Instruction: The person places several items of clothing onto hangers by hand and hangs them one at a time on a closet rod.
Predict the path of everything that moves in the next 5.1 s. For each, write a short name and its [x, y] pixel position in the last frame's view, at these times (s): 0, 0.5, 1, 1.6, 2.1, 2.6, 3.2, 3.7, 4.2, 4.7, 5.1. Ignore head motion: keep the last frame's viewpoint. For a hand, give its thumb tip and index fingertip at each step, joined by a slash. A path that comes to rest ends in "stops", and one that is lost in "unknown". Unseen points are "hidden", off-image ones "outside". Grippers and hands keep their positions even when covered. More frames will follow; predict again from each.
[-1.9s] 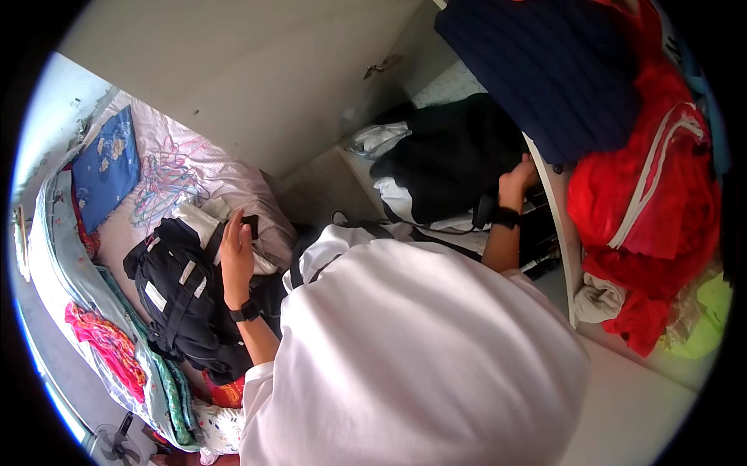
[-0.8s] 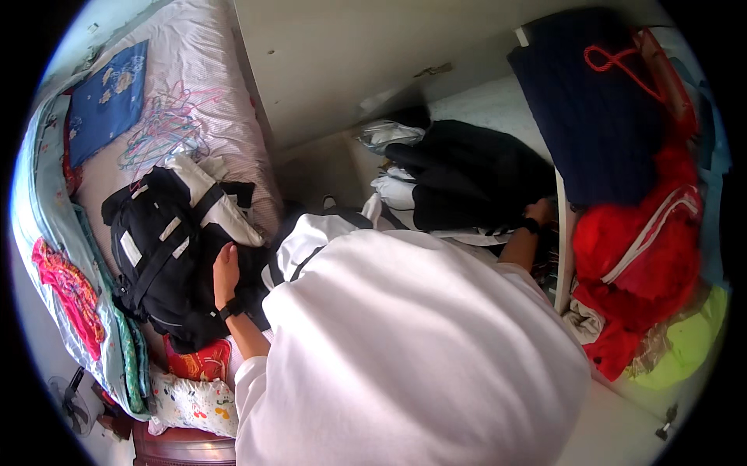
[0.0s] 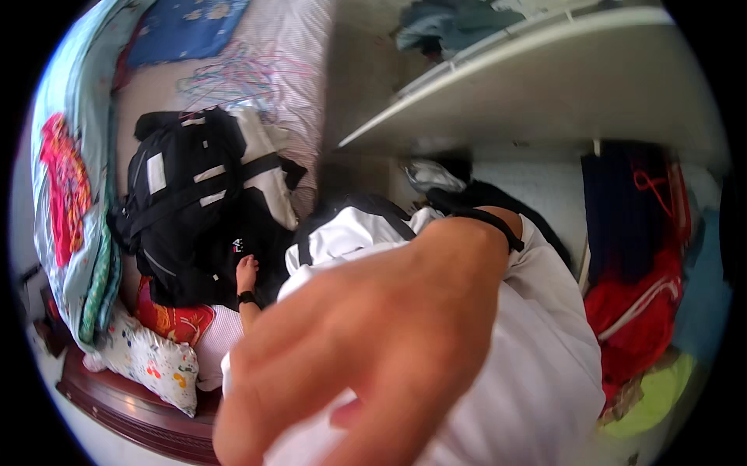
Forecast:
purple hanger: hidden hidden hidden hidden hidden [276, 91] [250, 73] [246, 37] [208, 39] [222, 158] [292, 83]
black top with small logo: [228, 254] [228, 254] [228, 254] [228, 254] [228, 254] [228, 254] [228, 254] [228, 254] [228, 254] [228, 254] [223, 285]
left hand: [253, 259]/[256, 258] [316, 294]/[320, 292] [346, 285]/[346, 281] [333, 278]/[331, 275] [376, 303]/[377, 299] [403, 325]/[408, 322] [383, 308]/[387, 305] [357, 295]/[360, 292] [314, 290]/[316, 285] [258, 256]/[257, 254] [236, 280]/[219, 287]
right hand: [351, 424]/outside outside outside unknown

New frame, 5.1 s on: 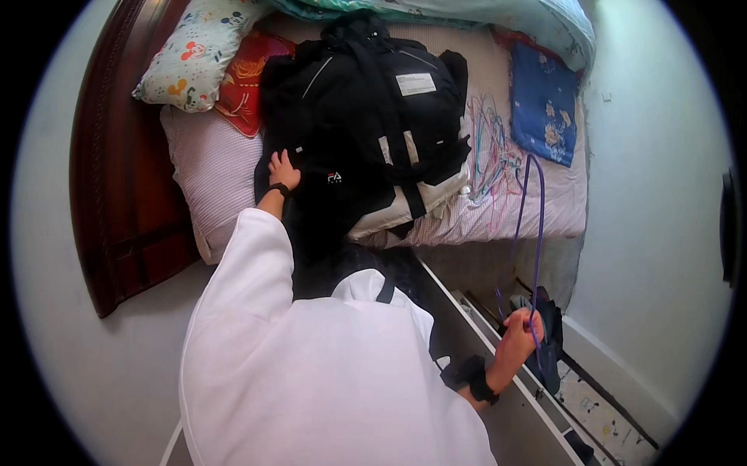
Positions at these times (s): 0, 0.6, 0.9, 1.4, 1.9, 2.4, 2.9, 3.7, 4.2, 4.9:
purple hanger: [528, 268] [454, 362] [422, 313] [491, 288] [527, 302] [533, 309] [515, 241] [386, 214] [423, 211] [443, 274]
black top with small logo: [321, 192] [326, 203] [323, 205] [323, 203] [326, 209] [317, 217] [333, 297] [350, 282] [382, 250] [418, 293]
left hand: [292, 168]/[282, 146] [313, 203]/[308, 200] [289, 218]/[290, 216] [317, 227]/[300, 220] [299, 232]/[297, 227] [270, 209]/[269, 212] [328, 276]/[315, 261] [279, 278]/[275, 239] [331, 203]/[349, 184] [405, 205]/[415, 197]
right hand: [517, 315]/[519, 326] [488, 349]/[484, 349] [460, 317]/[460, 312] [506, 343]/[495, 325] [537, 336]/[515, 342] [544, 297]/[520, 316] [513, 238]/[497, 266] [450, 217]/[454, 237] [469, 223]/[467, 248] [478, 311]/[459, 327]

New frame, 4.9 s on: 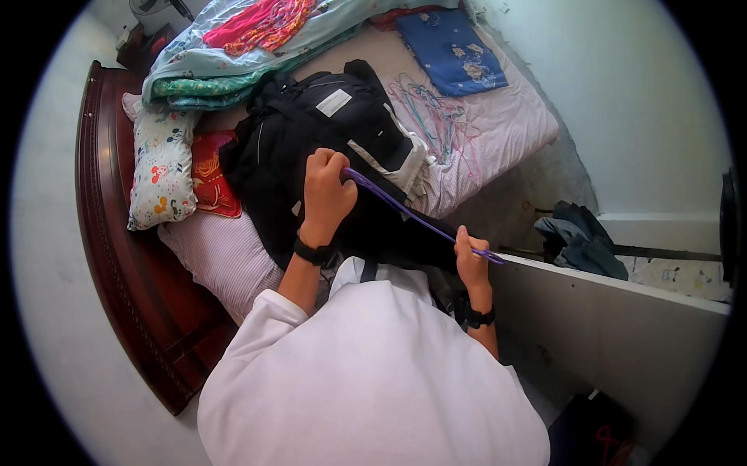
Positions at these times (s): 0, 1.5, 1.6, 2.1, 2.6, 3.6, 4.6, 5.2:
purple hanger: [420, 219] [499, 350] [492, 352] [499, 389] hidden hidden hidden hidden
black top with small logo: [391, 233] [477, 324] [482, 328] [482, 339] [465, 393] [463, 405] [462, 407] [456, 411]
left hand: [344, 177]/[344, 166] [470, 289]/[483, 287] [472, 291]/[485, 291] [486, 286]/[502, 287] [347, 229]/[349, 230] [319, 246]/[321, 247] [309, 260]/[310, 260] [292, 265]/[293, 265]
right hand: [466, 229]/[464, 254] [496, 355]/[493, 355] [493, 360]/[493, 357] [493, 392]/[487, 388] [500, 436]/[500, 438] [491, 450]/[491, 450] [494, 442]/[496, 444] [464, 461]/[465, 464]

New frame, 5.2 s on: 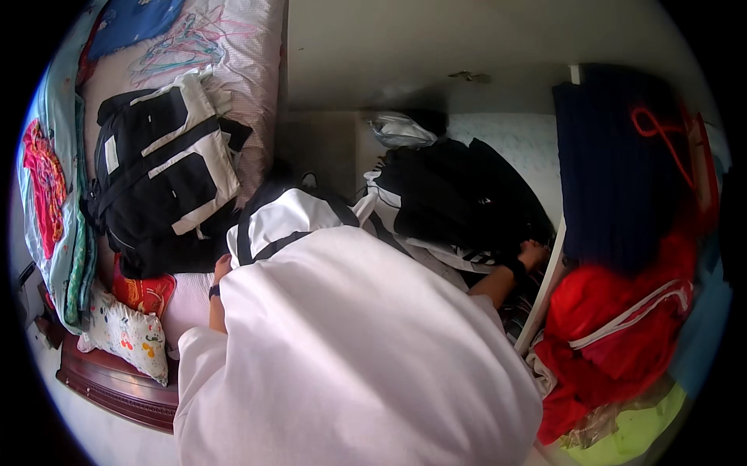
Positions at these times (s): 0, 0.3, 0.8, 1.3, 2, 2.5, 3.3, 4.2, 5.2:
black top with small logo: [473, 200] [486, 199] [461, 178] hidden hidden hidden hidden hidden hidden
pale pink hanger: hidden hidden hidden hidden [207, 34] [204, 33] [183, 5] [187, 44] [186, 58]
black and beige hooded jacket: [161, 169] [161, 169] [161, 169] [161, 169] [161, 169] [161, 169] [159, 178] [184, 192] [176, 191]
left hand: [233, 256]/[235, 253] [227, 248]/[230, 247] [224, 236]/[228, 233] [225, 217]/[229, 216] [253, 229]/[255, 230] [256, 225]/[261, 227] [224, 218]/[225, 219] [267, 259]/[270, 269] [178, 202]/[184, 208]
right hand: [530, 240]/[534, 241] [538, 241]/[541, 236] [529, 212]/[533, 218] [224, 110]/[228, 106] [220, 63]/[225, 62] [214, 56]/[217, 55] [183, 37]/[182, 32] [171, 39]/[174, 33] [186, 12]/[201, 33]

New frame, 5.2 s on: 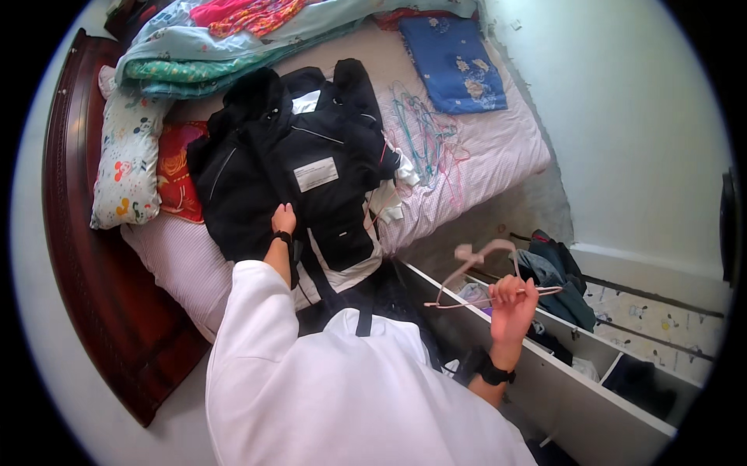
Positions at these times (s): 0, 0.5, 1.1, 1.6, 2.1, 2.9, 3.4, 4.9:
pale pink hanger: [490, 280] [522, 228] [507, 259] [486, 261] [473, 224] [299, 189] [306, 220] [328, 254]
black and beige hooded jacket: [292, 186] [292, 216] [291, 215] [302, 218] [296, 219] [278, 223] [274, 255] [304, 226]
left hand: [291, 205]/[284, 211] [314, 285]/[311, 289] [260, 198]/[248, 193] [277, 194]/[288, 205] [275, 217]/[276, 226] [279, 267]/[263, 253] [253, 287]/[239, 285] [279, 279]/[272, 264]
right hand: [530, 276]/[514, 298] [549, 252]/[537, 268] [540, 294]/[527, 303] [516, 295]/[503, 303] [502, 242]/[490, 256] [323, 152]/[341, 184] [311, 186]/[334, 203] [359, 230]/[379, 225]

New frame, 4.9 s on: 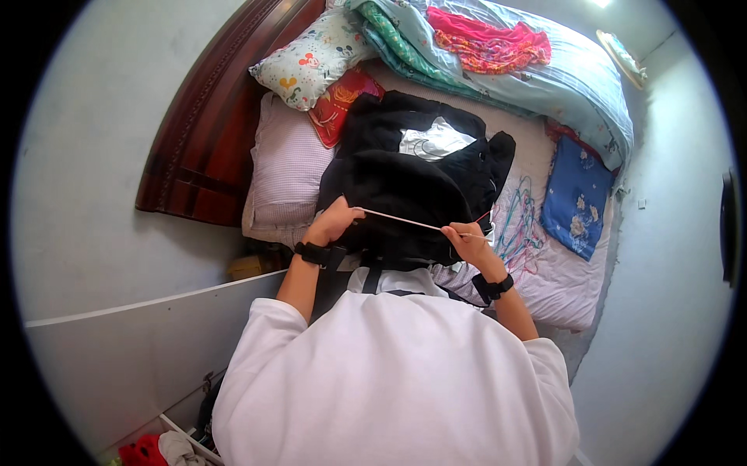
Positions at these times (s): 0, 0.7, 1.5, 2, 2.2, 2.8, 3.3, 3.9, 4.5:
pale pink hanger: [414, 224] [422, 227] [435, 224] [434, 229] [430, 230] [439, 220] [442, 236] [447, 247] hidden
black and beige hooded jacket: [397, 210] [403, 212] [409, 218] [415, 216] [410, 214] [409, 219] [405, 213] [406, 209] [414, 215]
left hand: [362, 216]/[365, 205] [369, 213]/[367, 203] [380, 198]/[372, 188] [379, 200]/[383, 185] [373, 194]/[376, 177] [396, 216]/[390, 201] [388, 224]/[386, 208] [386, 216]/[385, 207] [396, 239]/[399, 215]
right hand: [445, 227]/[457, 236] [458, 235]/[470, 245] [467, 237]/[470, 251] [454, 239]/[461, 249] [449, 239]/[457, 249] [455, 222]/[464, 217] [401, 230]/[403, 224] [398, 239]/[395, 228] [392, 237]/[385, 222]

